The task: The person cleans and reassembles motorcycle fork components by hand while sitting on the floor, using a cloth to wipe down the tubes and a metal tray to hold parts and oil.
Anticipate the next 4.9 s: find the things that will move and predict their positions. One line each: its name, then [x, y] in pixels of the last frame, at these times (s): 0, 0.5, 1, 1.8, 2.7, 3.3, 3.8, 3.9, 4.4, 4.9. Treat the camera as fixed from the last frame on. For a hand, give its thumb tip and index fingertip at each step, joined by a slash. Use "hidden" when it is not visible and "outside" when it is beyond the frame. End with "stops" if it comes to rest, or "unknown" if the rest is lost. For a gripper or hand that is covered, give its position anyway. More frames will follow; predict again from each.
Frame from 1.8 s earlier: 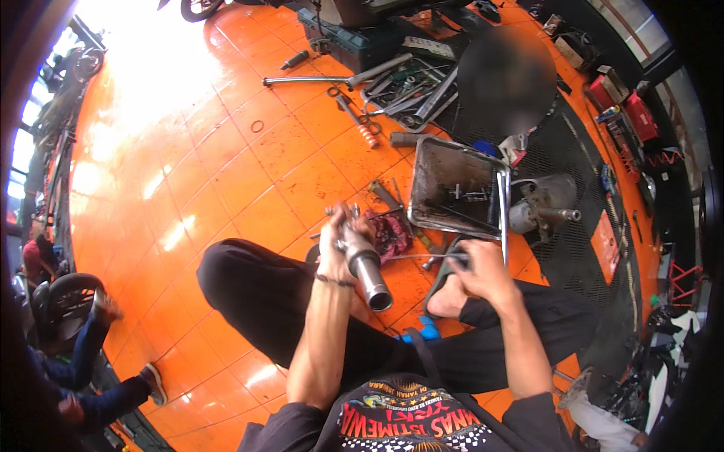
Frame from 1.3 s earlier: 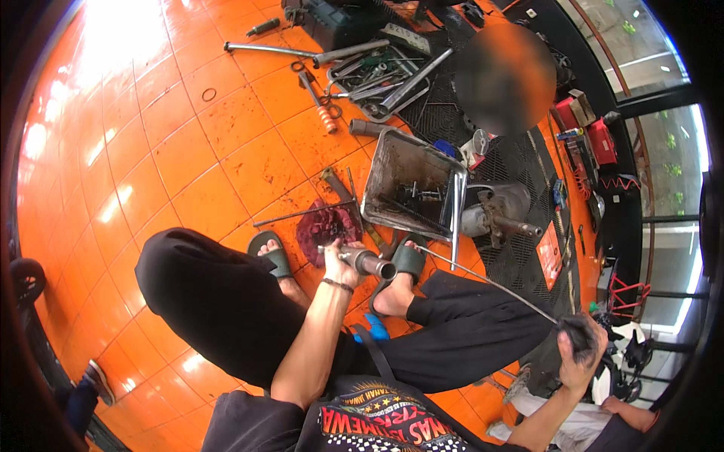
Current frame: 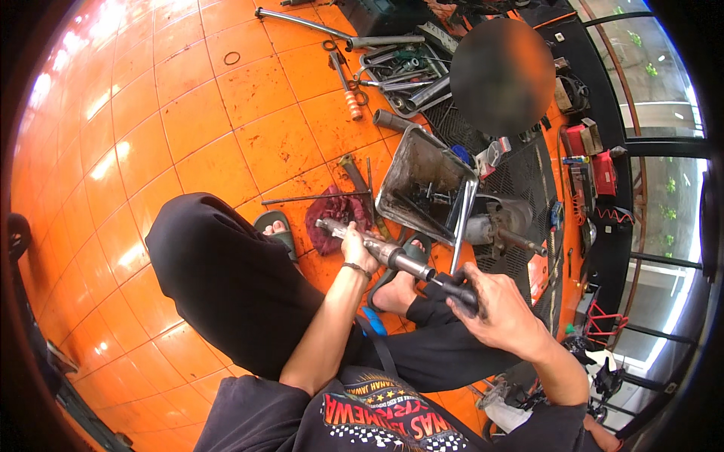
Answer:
metal motorcycle fork leg: [376, 247] [381, 251] [384, 253] [383, 257] [366, 245] [352, 234] [344, 255] [338, 230] [330, 238] [391, 250]
long black-handled screwdriver: [450, 287] [451, 291] [449, 297] [440, 317] [478, 345] [541, 293] [507, 258] [510, 245] [502, 246] [504, 248]
left hand: [352, 220]/[363, 228] [360, 223]/[369, 233] [364, 223]/[372, 235] [371, 227]/[374, 242] [352, 215]/[357, 224] [340, 201]/[345, 208] [380, 239]/[377, 215] [351, 231]/[351, 211] [365, 224]/[354, 210] [419, 218]/[405, 207]
right hand: [456, 305]/[462, 281] [451, 300]/[463, 304] [444, 302]/[459, 310] [446, 304]/[442, 323] [511, 384]/[497, 398] [539, 331]/[529, 336] [511, 298]/[508, 295] [509, 297]/[507, 293] stops

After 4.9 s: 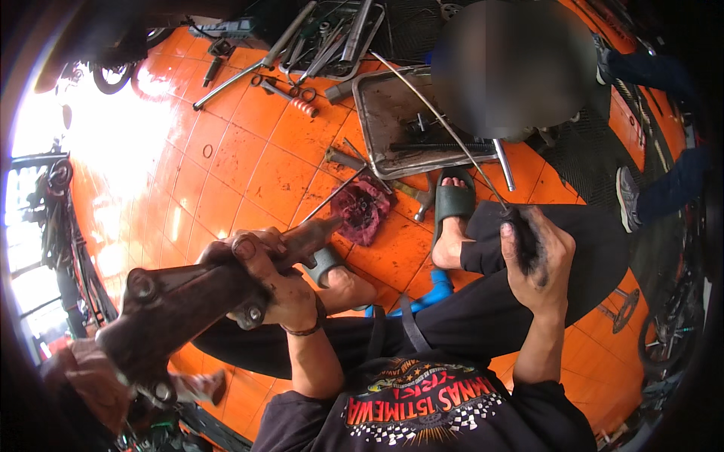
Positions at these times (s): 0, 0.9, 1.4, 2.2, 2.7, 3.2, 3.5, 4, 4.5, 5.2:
metal motorcycle fork leg: [226, 285] [290, 237] [229, 284] [303, 228] [237, 244] [220, 246] [217, 287] [241, 337] [253, 290] [313, 181]
long black-handled screwdriver: [469, 156] [461, 159] [467, 165] [451, 155] [393, 243] [369, 204] [410, 209] [427, 201] [443, 182] [442, 252]
dirty red rag: [362, 210] [362, 210] [362, 210] [362, 210] [359, 212] [320, 167] stops
left hand: [256, 236]/[238, 238] [314, 212]/[301, 210] [264, 233]/[235, 231] [327, 210]/[308, 207] [256, 213]/[248, 215] [230, 220]/[233, 221] [228, 260]/[225, 260] [259, 294]/[246, 294] [267, 247]/[267, 239] [290, 160]/[295, 161]
right hand: [506, 225]/[512, 215] [503, 229]/[510, 220] [507, 231]/[516, 222] [501, 227]/[510, 227] [406, 263]/[408, 248] [383, 217]/[384, 201] [432, 237]/[439, 222] [446, 241]/[452, 225] [465, 241]/[474, 214] [490, 319]/[497, 290]

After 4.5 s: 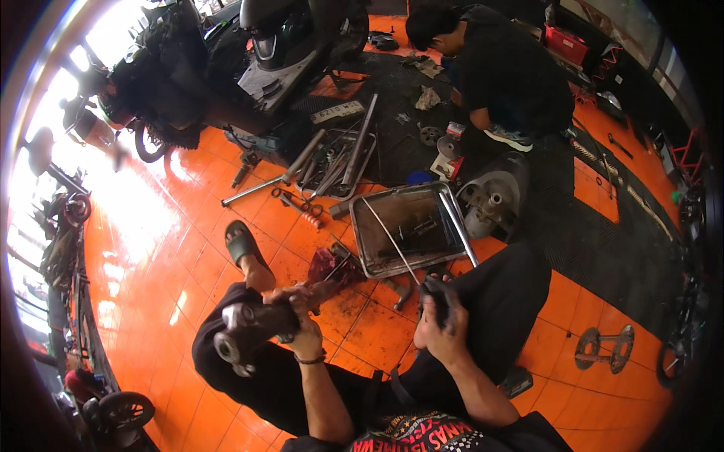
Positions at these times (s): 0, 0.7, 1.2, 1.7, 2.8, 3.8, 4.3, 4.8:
metal motorcycle fork leg: [275, 318] [321, 273] [320, 270] [309, 258] stops
long black-handled screwdriver: [406, 262] [408, 310] [395, 315] [381, 315] [373, 318] [378, 315] [370, 308] [370, 310]
left hand: [290, 290]/[290, 288] [306, 255]/[309, 257] [299, 247]/[306, 253] [292, 235]/[303, 241] stops
right hand: [424, 301]/[431, 283] [443, 349]/[447, 329] [426, 341]/[422, 321] [385, 318]/[380, 319] [372, 313]/[369, 324] [374, 317]/[381, 317] [365, 306]/[373, 306] [363, 303]/[371, 313]

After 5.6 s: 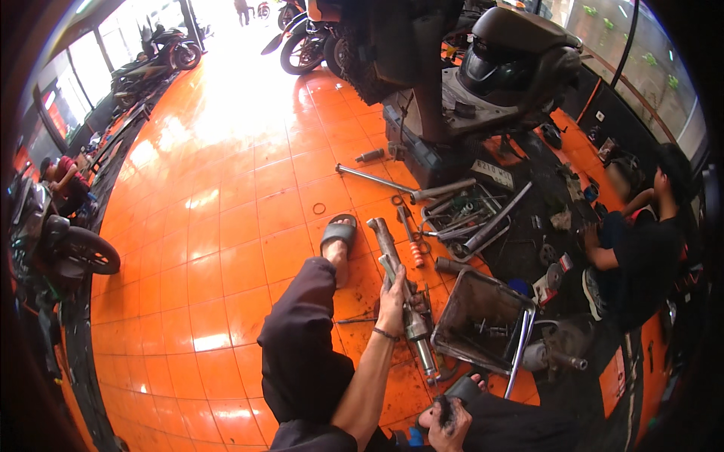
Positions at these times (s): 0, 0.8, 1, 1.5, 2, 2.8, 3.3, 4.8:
long black-handled screwdriver: [440, 399] [440, 397] [441, 393] [439, 392] [439, 387] [445, 382] [442, 386] [439, 383]
left hand: [400, 266]/[403, 279] [412, 270]/[408, 276] [405, 270]/[405, 281] [401, 270]/[402, 282] [407, 273]/[406, 282] [411, 278]/[406, 281] [424, 280]/[415, 279] [421, 285]/[401, 271]
right hand: [437, 403]/[439, 402] [433, 393]/[436, 401] [435, 390]/[437, 398] [433, 391]/[436, 397] [433, 388]/[438, 391] [443, 384]/[451, 379] [437, 387]/[445, 387] [439, 381]/[439, 388]

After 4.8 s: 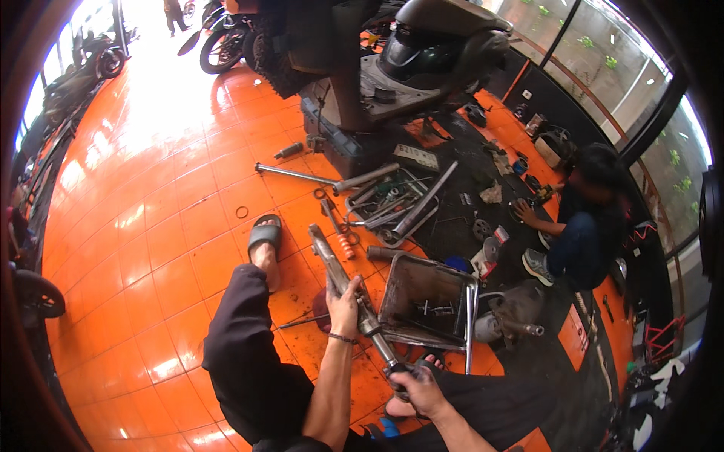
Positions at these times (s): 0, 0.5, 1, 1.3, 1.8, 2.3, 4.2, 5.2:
metal motorcycle fork leg: [353, 296] [351, 296] [358, 305] [339, 302] [344, 302] [345, 306] [326, 271] [406, 273]
long black-handled screwdriver: [397, 373] [397, 369] [394, 377] [403, 387] [396, 377] [395, 375] [478, 350] [426, 341]
left hand: [357, 278]/[335, 266] [351, 282]/[345, 278] [364, 280]/[359, 287] [340, 271]/[344, 284] [335, 272]/[333, 277] [337, 273]/[336, 282] [347, 261]/[332, 257] [428, 272]/[419, 271]
right hand: [396, 371]/[398, 378] [389, 366]/[396, 370] [393, 372]/[392, 384] [403, 390]/[404, 399] [393, 379]/[401, 383] [392, 376]/[398, 379] [482, 385]/[478, 399] [408, 349]/[401, 351]

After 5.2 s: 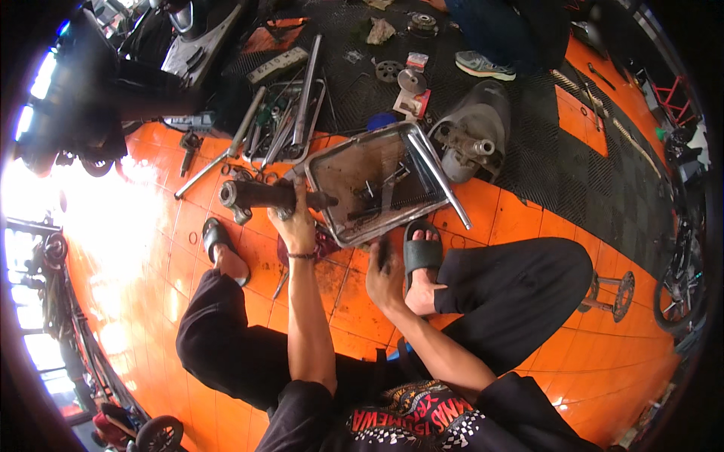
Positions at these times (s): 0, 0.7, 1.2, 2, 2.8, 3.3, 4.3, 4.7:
metal motorcycle fork leg: [278, 197] [272, 196] [156, 241] [190, 263] [245, 240] [195, 257] [220, 248] [252, 233]
long black-handled screwdriver: [380, 232] [385, 229] [399, 195] [395, 224] [400, 221] [396, 216] [389, 220] [383, 220]
left hand: [297, 178]/[294, 182] [296, 184]/[289, 184] [179, 207]/[180, 212] [221, 228]/[210, 232] [256, 220]/[250, 226] [219, 214]/[215, 223] [240, 225]/[234, 228] [260, 221]/[260, 228]
right hand: [364, 253]/[363, 256] [369, 249]/[372, 259] [386, 268]/[388, 263] [386, 276]/[393, 280] [394, 278]/[399, 275] [390, 277]/[397, 273] [384, 280]/[393, 267] [375, 277]/[385, 263]

